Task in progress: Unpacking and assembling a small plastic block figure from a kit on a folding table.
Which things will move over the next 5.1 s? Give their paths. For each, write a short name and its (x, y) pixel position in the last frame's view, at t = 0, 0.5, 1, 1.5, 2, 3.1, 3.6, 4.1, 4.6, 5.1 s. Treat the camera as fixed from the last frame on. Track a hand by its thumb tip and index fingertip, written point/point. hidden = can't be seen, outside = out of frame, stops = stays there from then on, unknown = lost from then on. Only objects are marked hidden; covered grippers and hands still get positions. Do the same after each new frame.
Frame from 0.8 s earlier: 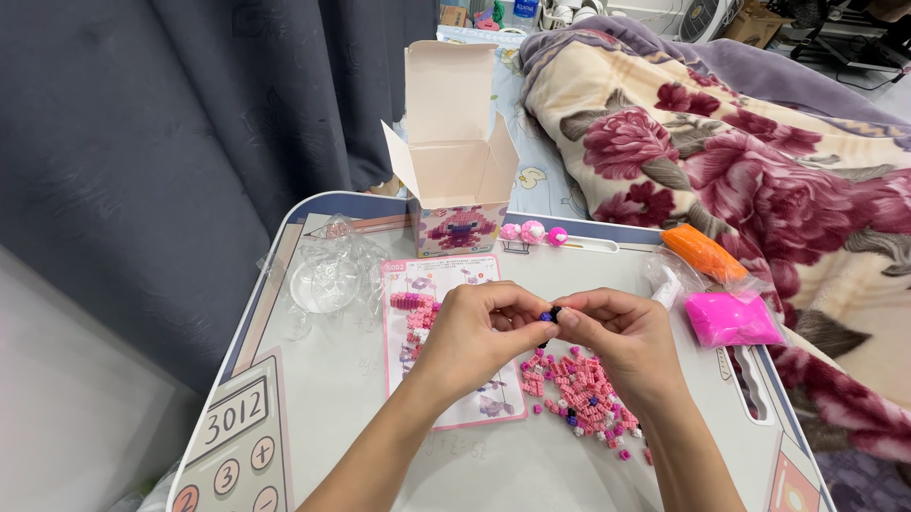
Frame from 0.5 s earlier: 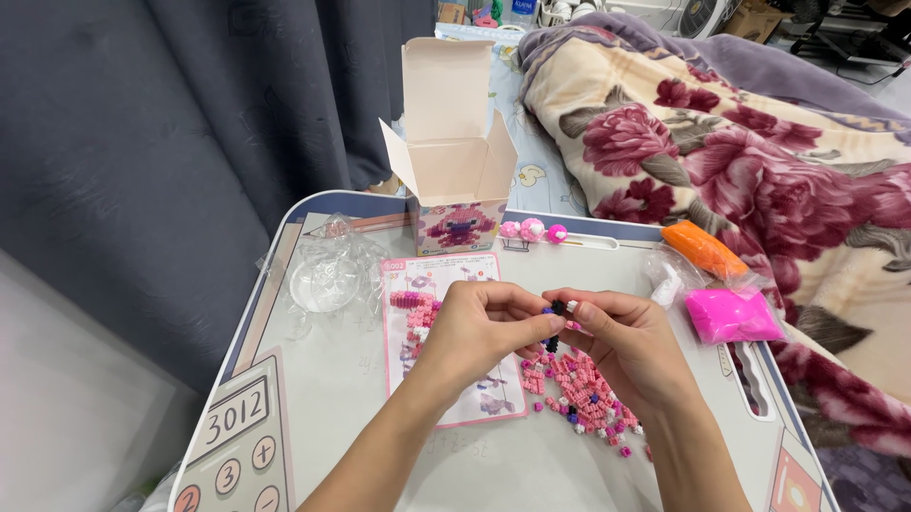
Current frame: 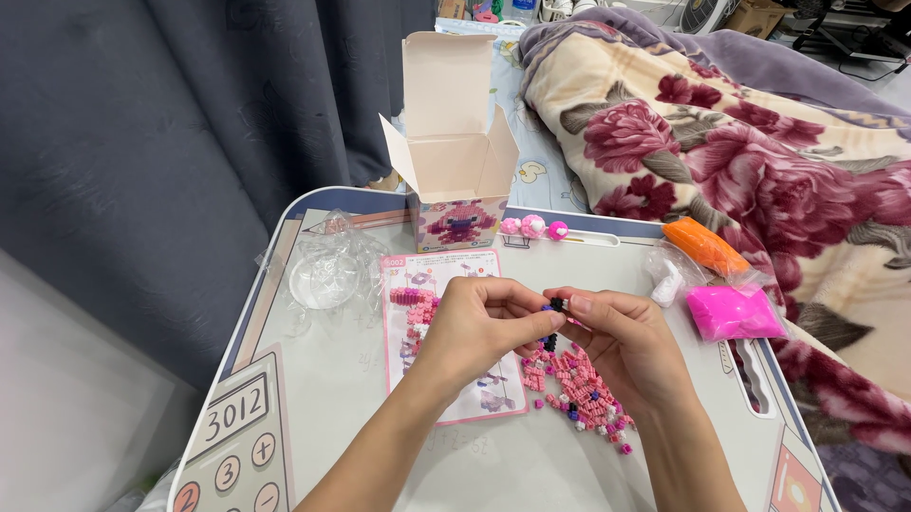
blue and black block assembly: (552, 316) (552, 315) (553, 311) (563, 312) (565, 308) (516, 284) (527, 295) stops
tiny white block: (565, 303) (570, 305) (574, 307) (579, 310) (581, 306) (547, 281) (561, 289) (554, 290) stops
left hand: (561, 321)/(554, 309) (561, 322)/(554, 309) (561, 322)/(554, 310) (562, 328)/(554, 308) (568, 322)/(553, 306) (536, 297)/(536, 264) (542, 301)/(546, 279) stops
right hand: (578, 298)/(560, 291) (575, 299)/(560, 294) (573, 298)/(559, 292) (573, 323)/(573, 305) (582, 313)/(577, 299) (564, 298)/(553, 279) (572, 284)/(556, 280) (565, 285)/(553, 284) stops

